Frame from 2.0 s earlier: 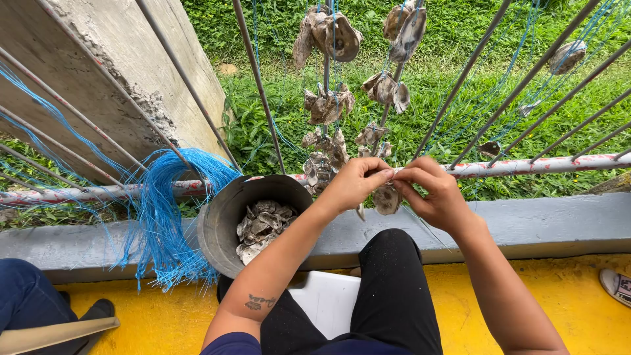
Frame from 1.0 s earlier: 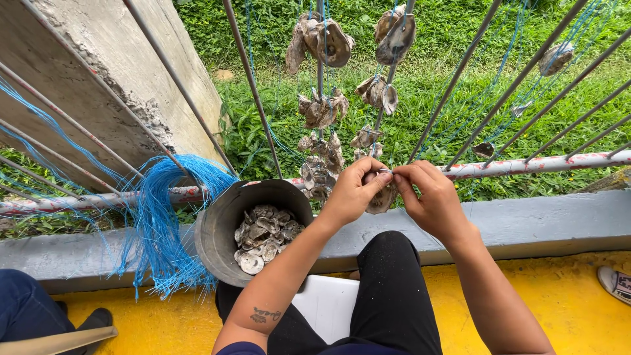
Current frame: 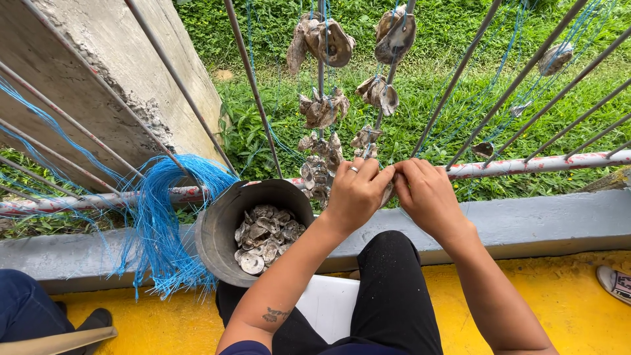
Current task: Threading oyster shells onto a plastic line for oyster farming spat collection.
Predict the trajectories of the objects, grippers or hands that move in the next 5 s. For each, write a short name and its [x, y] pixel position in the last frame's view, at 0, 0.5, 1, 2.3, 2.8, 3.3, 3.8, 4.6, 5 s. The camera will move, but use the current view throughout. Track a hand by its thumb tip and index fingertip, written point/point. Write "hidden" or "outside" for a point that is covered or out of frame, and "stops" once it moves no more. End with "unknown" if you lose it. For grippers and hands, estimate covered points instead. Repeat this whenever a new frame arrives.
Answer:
round brownish oyster shell: [386, 193] [384, 197] [377, 187] [389, 199] [370, 192] [383, 188] [386, 192] [391, 199] [393, 203]
left hand: [386, 179]/[392, 168] [387, 175]/[383, 176] [380, 164]/[382, 169] [378, 184]/[374, 187] [371, 170]/[366, 172] [384, 184]/[386, 181] [389, 184]/[391, 184] [388, 189]/[394, 177] [385, 190]/[384, 187]
right hand: [396, 179]/[396, 171] [398, 180]/[394, 170] [389, 177]/[391, 169] [406, 164]/[410, 166] [391, 196]/[389, 189] [393, 179]/[394, 173] [397, 182]/[393, 171] [400, 180]/[404, 180] [396, 190]/[397, 189]

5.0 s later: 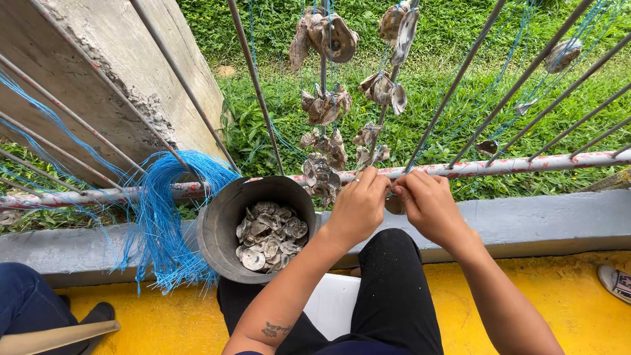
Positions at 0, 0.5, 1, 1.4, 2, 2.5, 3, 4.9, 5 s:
round brownish oyster shell: [394, 203] [384, 205] [384, 202] [384, 199] [371, 210] [371, 208] hidden [367, 190] [367, 190]
blue line strung with oyster shells: [383, 120] [380, 121] [375, 123] [380, 127] [378, 132] [378, 130] [378, 126] [394, 108] [394, 108]
left hand: [386, 190]/[386, 187] [381, 190]/[384, 194] [384, 195]/[381, 195] [381, 211]/[377, 210] [372, 226]/[367, 225] [378, 236]/[373, 235] [380, 248]/[383, 243] [276, 259]/[273, 258] [276, 259]/[273, 258]
right hand: [398, 190]/[398, 189] [394, 200]/[395, 194] [390, 193]/[397, 191] [399, 195]/[403, 191] [390, 209]/[394, 206] [396, 213]/[399, 211] [388, 252]/[383, 245] unknown

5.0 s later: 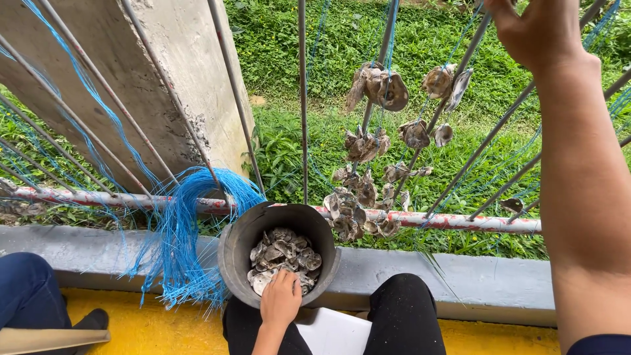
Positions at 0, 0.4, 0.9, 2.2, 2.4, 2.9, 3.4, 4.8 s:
single blue plastic line: hidden [489, 35] [477, 118] [507, 284] [517, 281] [489, 263] [498, 272] [494, 193]
left hand: [297, 282]/[294, 281] [298, 281]/[295, 281] [297, 281]/[294, 280] [256, 257]/[254, 253] [255, 256]/[255, 254] [258, 249]/[251, 247] [269, 262]/[261, 256] [311, 190]/[310, 190]
right hand: outside [464, 79]/[470, 87] [438, 206]/[442, 204] outside/[535, 348] outside/[533, 353] outside/[532, 344] outside [519, 264]/[507, 260]

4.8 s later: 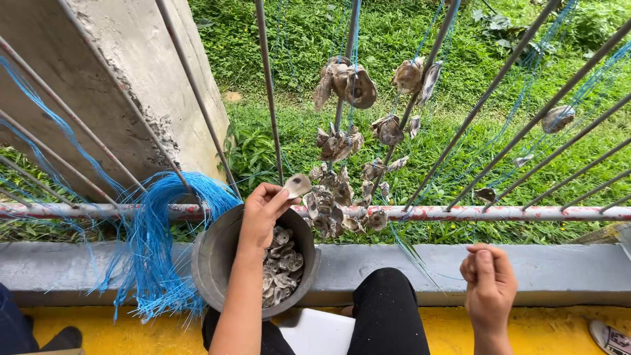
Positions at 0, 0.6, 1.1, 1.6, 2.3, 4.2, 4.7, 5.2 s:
single blue plastic line: [463, 187] [442, 215] [441, 212] [362, 198] [362, 199] [415, 209] [450, 212] [459, 211]
white oval oyster shell: [297, 185] [316, 204] [326, 195] [330, 193] [340, 196] [418, 164] [434, 95] [434, 85]
left hand: [285, 192]/[284, 192] [309, 195]/[305, 190] [324, 192]/[322, 183] [328, 190]/[330, 180] [339, 191]/[338, 182] [420, 163]/[415, 161] [439, 92]/[437, 87] [443, 82]/[443, 71]
right hand: [489, 255]/[478, 253] [373, 227]/[366, 222] [381, 210]/[382, 206] [375, 207]/[378, 200] [373, 208]/[376, 203] outside unknown

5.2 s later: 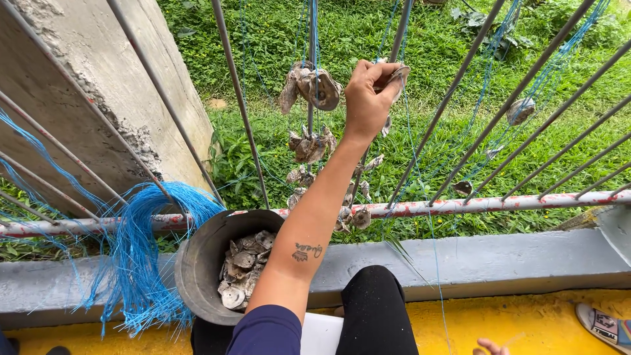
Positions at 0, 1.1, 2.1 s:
single blue plastic line: [429, 202] [392, 40] [382, 143]
right hand: [498, 331]/[490, 333] [423, 25]/[403, 32] [371, 209]/[359, 203]

